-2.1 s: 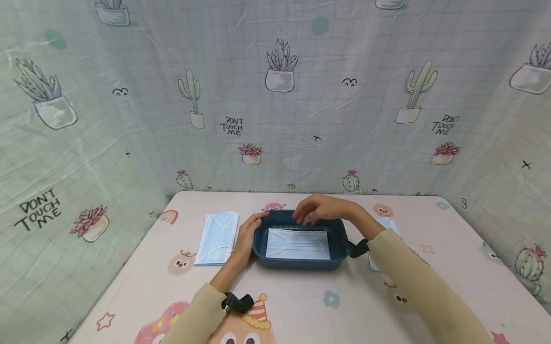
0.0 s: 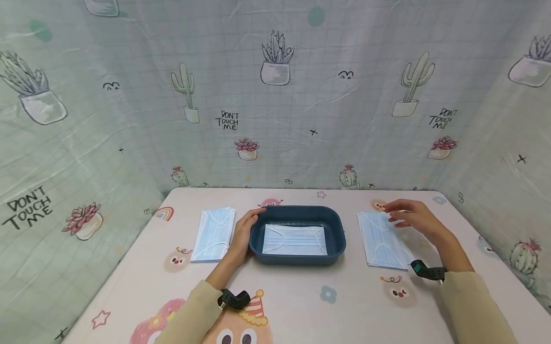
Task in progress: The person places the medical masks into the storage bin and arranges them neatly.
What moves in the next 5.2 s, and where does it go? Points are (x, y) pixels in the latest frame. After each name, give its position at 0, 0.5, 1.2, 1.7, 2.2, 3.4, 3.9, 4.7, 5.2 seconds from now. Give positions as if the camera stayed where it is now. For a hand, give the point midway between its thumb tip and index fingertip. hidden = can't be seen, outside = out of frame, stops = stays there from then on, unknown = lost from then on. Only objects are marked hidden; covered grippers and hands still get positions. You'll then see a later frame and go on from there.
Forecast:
light blue medical mask: (383, 239) (383, 239) (383, 239) (384, 242) (385, 243) (391, 239) (391, 235) (388, 229) (386, 222)
right hand: (386, 210) (390, 218) (389, 224) (390, 225) (390, 226) (391, 220) (390, 222) (390, 219) (388, 213)

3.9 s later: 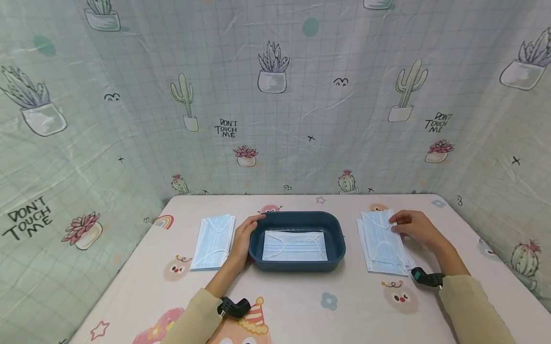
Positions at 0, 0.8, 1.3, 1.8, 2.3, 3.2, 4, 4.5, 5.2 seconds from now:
light blue medical mask: (384, 238) (383, 233) (382, 226) (381, 221) (380, 216) (374, 212) (368, 211) (364, 211) (354, 207)
right hand: (390, 226) (389, 222) (387, 217) (384, 212) (382, 206) (376, 203) (372, 202) (368, 202) (357, 200)

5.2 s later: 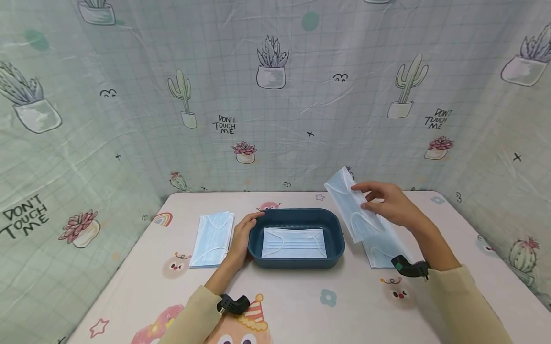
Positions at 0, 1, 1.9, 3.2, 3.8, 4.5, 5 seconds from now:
light blue medical mask: (354, 204) (322, 202) (301, 220) (295, 240) stops
right hand: (357, 197) (324, 194) (297, 207) (288, 230) stops

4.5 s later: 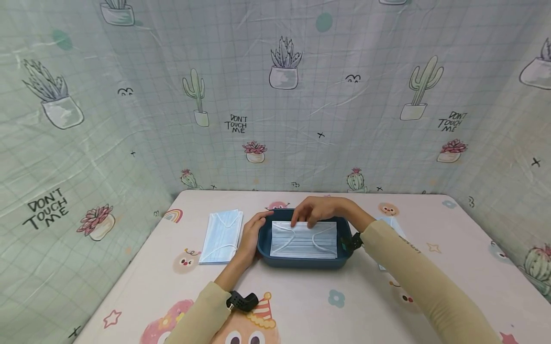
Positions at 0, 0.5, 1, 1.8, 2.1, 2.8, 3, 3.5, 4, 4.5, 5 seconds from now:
right hand: (299, 228) (298, 229) (297, 230) (298, 231) (299, 231) (299, 231) (297, 231) (296, 230) (296, 230) (297, 227) (310, 215)

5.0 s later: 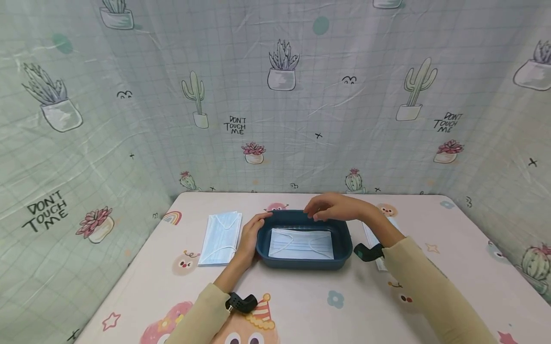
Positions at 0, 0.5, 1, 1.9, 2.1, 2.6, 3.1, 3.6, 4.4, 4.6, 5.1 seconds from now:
light blue medical mask: (379, 242) (379, 242) (379, 242) (379, 242) (379, 242) (379, 242) (379, 242) (401, 240) (402, 241) stops
right hand: (308, 216) (330, 216) (357, 212) (389, 212) (391, 214) (393, 221) (390, 226) stops

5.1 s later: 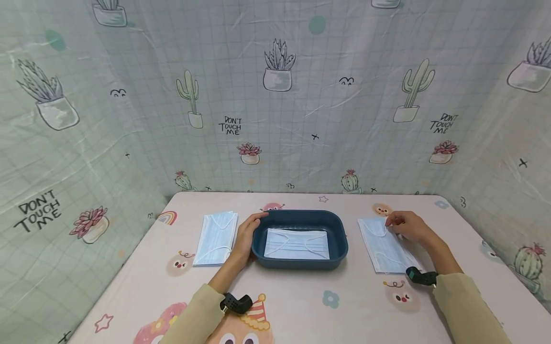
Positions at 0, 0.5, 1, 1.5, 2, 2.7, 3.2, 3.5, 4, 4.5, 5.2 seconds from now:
light blue medical mask: (386, 245) (385, 243) (385, 240) (385, 237) (386, 236) stops
right hand: (387, 229) (387, 224) (387, 223) (385, 224) (384, 223) (383, 222) stops

